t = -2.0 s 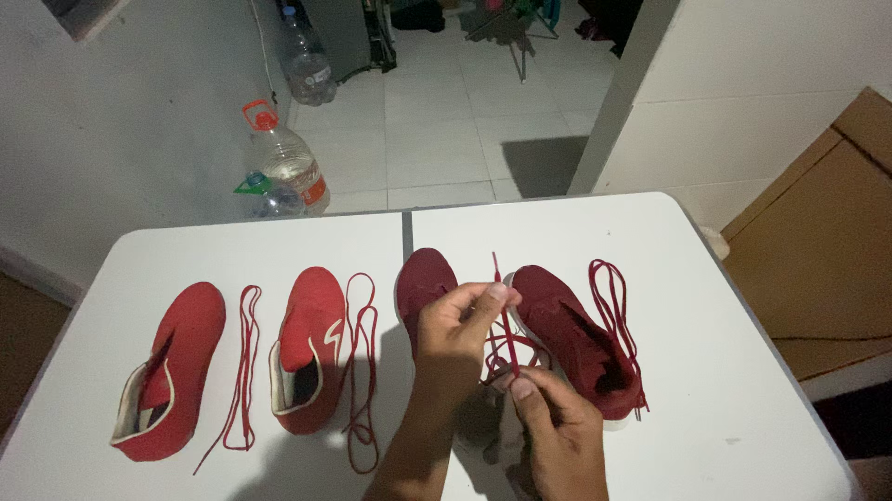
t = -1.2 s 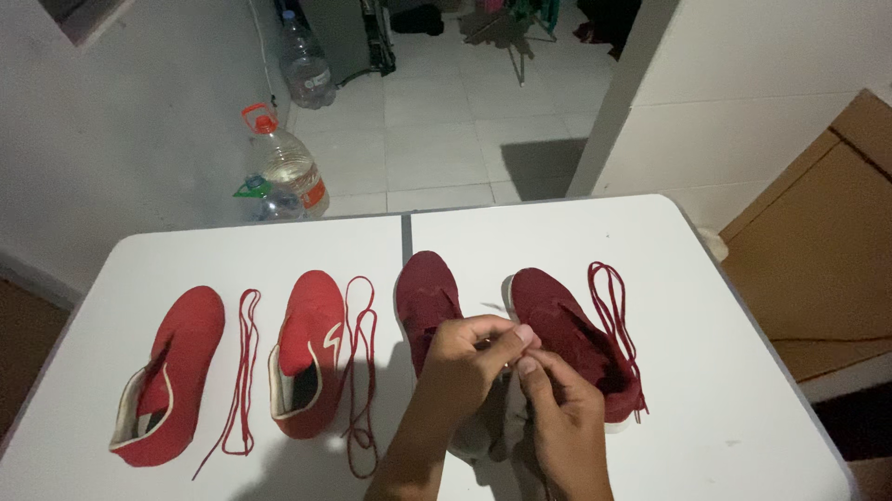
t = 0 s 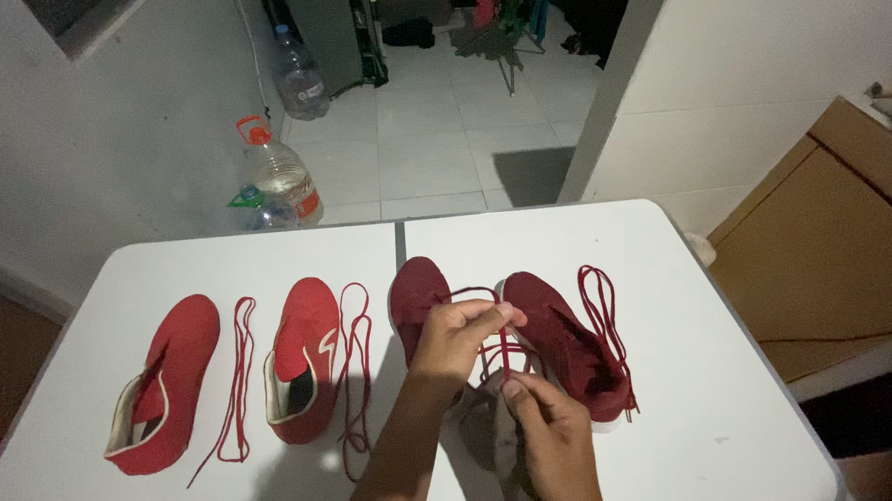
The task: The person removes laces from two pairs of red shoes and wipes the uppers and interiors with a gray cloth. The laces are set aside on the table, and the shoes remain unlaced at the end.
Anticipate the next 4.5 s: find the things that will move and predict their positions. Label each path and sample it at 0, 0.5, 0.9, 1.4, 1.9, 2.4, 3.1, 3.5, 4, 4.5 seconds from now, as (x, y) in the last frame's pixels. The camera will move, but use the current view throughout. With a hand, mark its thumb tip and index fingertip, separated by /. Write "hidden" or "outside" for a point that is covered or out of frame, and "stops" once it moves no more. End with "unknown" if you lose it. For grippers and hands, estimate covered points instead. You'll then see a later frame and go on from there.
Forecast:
dark red shoelace: (503, 348) (518, 343) (504, 357) (507, 365) (527, 351) (510, 357) (525, 368) (517, 370) (509, 366) (519, 369)
gray cloth: (502, 429) (518, 428) (503, 432) (504, 440) (520, 426) (515, 431) (520, 431) (526, 435) (515, 441) (520, 434)
left hand: (504, 311)/(515, 323) (511, 323)/(528, 360) (507, 318)/(523, 328) (510, 328)/(527, 337) (518, 328)/(536, 362) (513, 310)/(527, 322) (541, 345)/(547, 364) (514, 311)/(532, 342) (507, 305)/(520, 324) (514, 308)/(502, 354)
right hand: (511, 390)/(501, 383) (528, 367)/(515, 355) (510, 379)/(500, 374) (512, 386)/(502, 381) (536, 366)/(521, 358) (522, 381)/(511, 375) (530, 385)/(517, 374) (533, 389)/(522, 381) (518, 398)/(507, 396) (537, 387)/(526, 382)

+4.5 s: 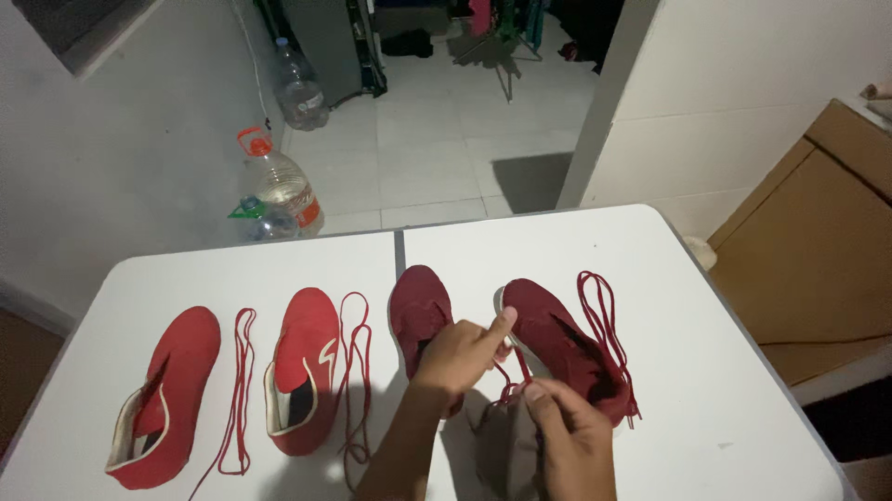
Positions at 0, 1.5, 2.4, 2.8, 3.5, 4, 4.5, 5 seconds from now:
dark red shoelace: (516, 376) (517, 364) (496, 300) (455, 259) (515, 271) (566, 316) (490, 316) (429, 295)
gray cloth: (513, 445) (545, 457) (623, 434) (681, 458) (569, 446) stops
left hand: (510, 315)/(499, 361) (514, 313)/(498, 349) (422, 248)/(442, 253) (331, 237)/(343, 231) (535, 299)/(546, 292) (562, 336)/(554, 355) (382, 221)/(414, 234) (253, 205)/(274, 198)
right hand: (534, 394)/(523, 389) (559, 400)/(546, 398) (693, 386)/(662, 372) (871, 473)/(818, 445) (615, 366)/(610, 354) (553, 358)/(556, 306) (556, 386)/(552, 401) (587, 364)/(578, 367)

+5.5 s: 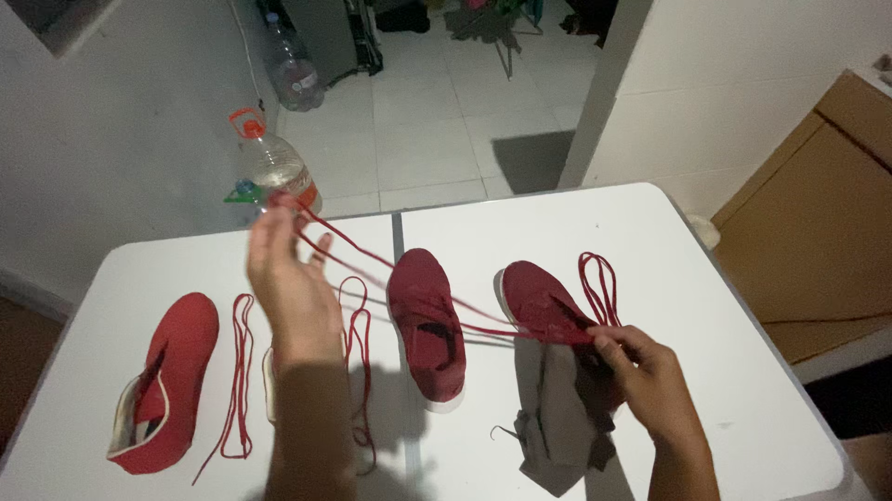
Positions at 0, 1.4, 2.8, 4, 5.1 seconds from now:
dark red shoelace: (453, 309) (535, 336) (517, 345) (516, 335) (569, 298)
left hand: (280, 216)/(290, 203) (511, 347)/(490, 352) (523, 304)/(531, 295) (529, 288)/(525, 275) (549, 318)/(568, 341)
right hand: (602, 340)/(588, 336) (577, 314)/(566, 314) (531, 329)/(528, 317) (547, 282)/(522, 293) (649, 210)/(633, 211)

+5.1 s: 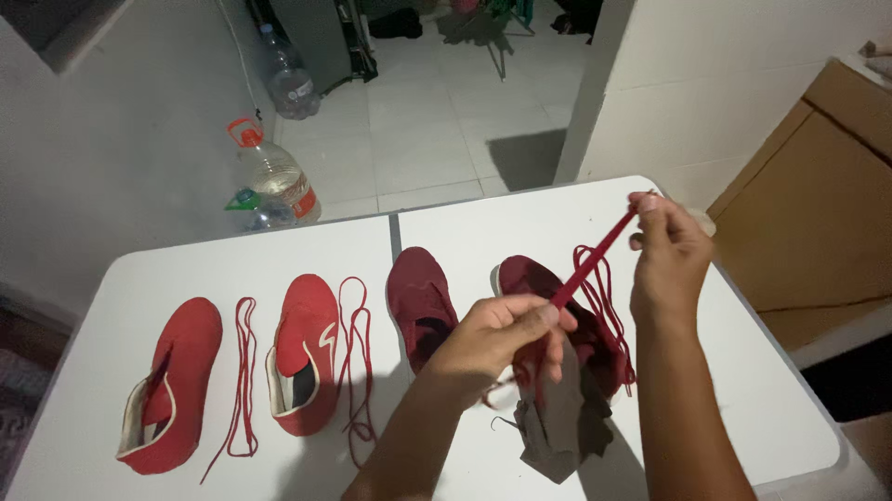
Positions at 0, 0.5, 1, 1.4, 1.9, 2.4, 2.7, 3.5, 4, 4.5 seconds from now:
dark red shoelace: (569, 289) (559, 269) (494, 322) (495, 325) (514, 270) (495, 276) (486, 278) (471, 300) (473, 306) (487, 332)
maroon sneaker: (574, 327) (574, 327) (574, 327) (574, 327) (574, 327) (574, 327) (574, 327) (574, 327) (574, 327) (581, 248)
left hand: (549, 309)/(568, 331) (530, 288)/(549, 319) (508, 207)/(538, 240) (526, 215)/(546, 251) (530, 193)/(521, 216) (495, 204)/(482, 224) (486, 210)/(471, 229) (466, 255)/(464, 254) (468, 258)/(463, 253) (507, 271)/(499, 260)
right hand: (647, 201)/(631, 203) (644, 226)/(632, 230) (510, 312)/(505, 325) (555, 290)/(513, 255) (511, 307)/(500, 322) (502, 339)/(492, 330) (497, 344)/(494, 335) (481, 365)/(492, 347) (475, 373)/(491, 349) (583, 373)/(606, 326)

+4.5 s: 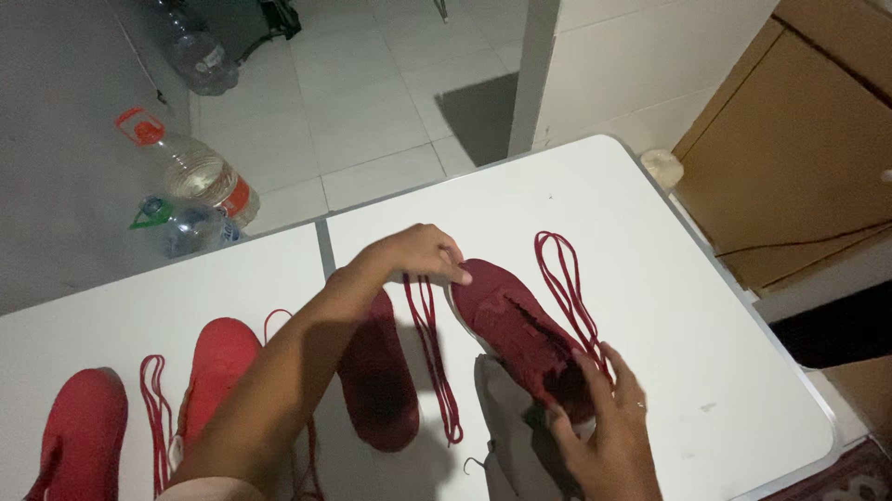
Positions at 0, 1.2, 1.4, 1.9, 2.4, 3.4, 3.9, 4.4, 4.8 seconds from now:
dark red shoelace: (570, 296) (581, 324) (578, 325) (578, 318) (575, 316) (575, 316) (575, 316) (575, 316) (573, 325)
gray cloth: (516, 438) (516, 438) (516, 438) (516, 438) (516, 438) (635, 474) (639, 463) (626, 447) (626, 438)
left hand: (462, 280)/(454, 262) (551, 267)/(584, 270) (552, 264)/(559, 270) (552, 253)/(552, 261) (588, 257)/(592, 235) (632, 473)/(624, 488) (620, 457)/(618, 428) (614, 433)/(606, 418) (608, 445)/(590, 418)
right hand: (558, 410)/(581, 352) (583, 383)/(614, 362) (594, 385)/(611, 368) (605, 383)/(612, 367) (603, 398)/(622, 380) (643, 482)/(644, 453) (645, 443)/(645, 460) (611, 431)/(620, 415) (609, 428)/(618, 419)

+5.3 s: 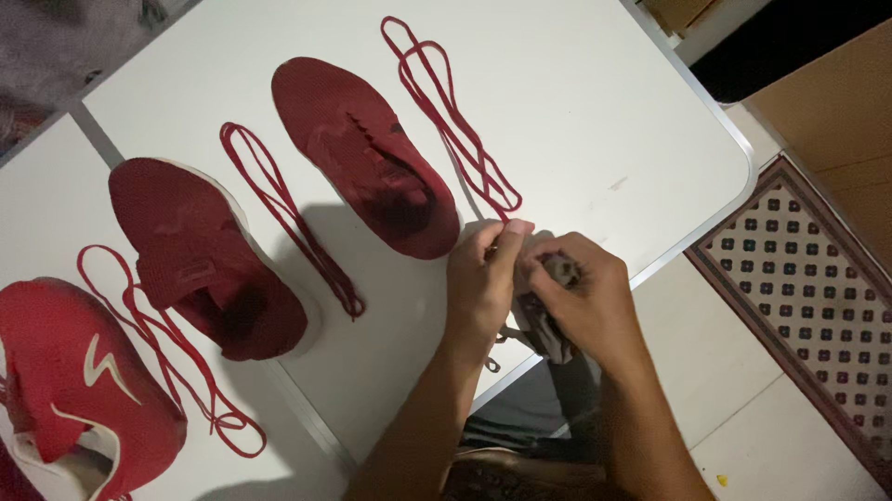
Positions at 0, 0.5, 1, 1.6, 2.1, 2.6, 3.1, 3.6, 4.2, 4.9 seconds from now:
dark red shoelace: (453, 128) (461, 122) (454, 127) (454, 126) (455, 125) (438, 140) stops
gray cloth: (549, 299) (551, 277) (557, 270) (552, 277) (556, 279) (554, 324) (484, 375) (432, 348) (480, 310) (460, 279)
left hand: (519, 219)/(531, 228) (521, 244)/(518, 228) (523, 248)/(511, 234) (526, 248)/(509, 245) (530, 235)/(521, 227) (497, 311)/(487, 281) (395, 351)/(386, 330) (368, 372)/(359, 350) (425, 248)/(420, 217) (416, 239)/(416, 210)
right hand: (534, 265)/(538, 247) (549, 246)/(543, 222) (569, 226)/(561, 222) (549, 235)/(543, 228) (557, 233)/(556, 221) (544, 280)/(541, 275) (452, 349)/(448, 337) (436, 304)/(440, 291) (430, 265)/(452, 220) (451, 262)/(458, 223)

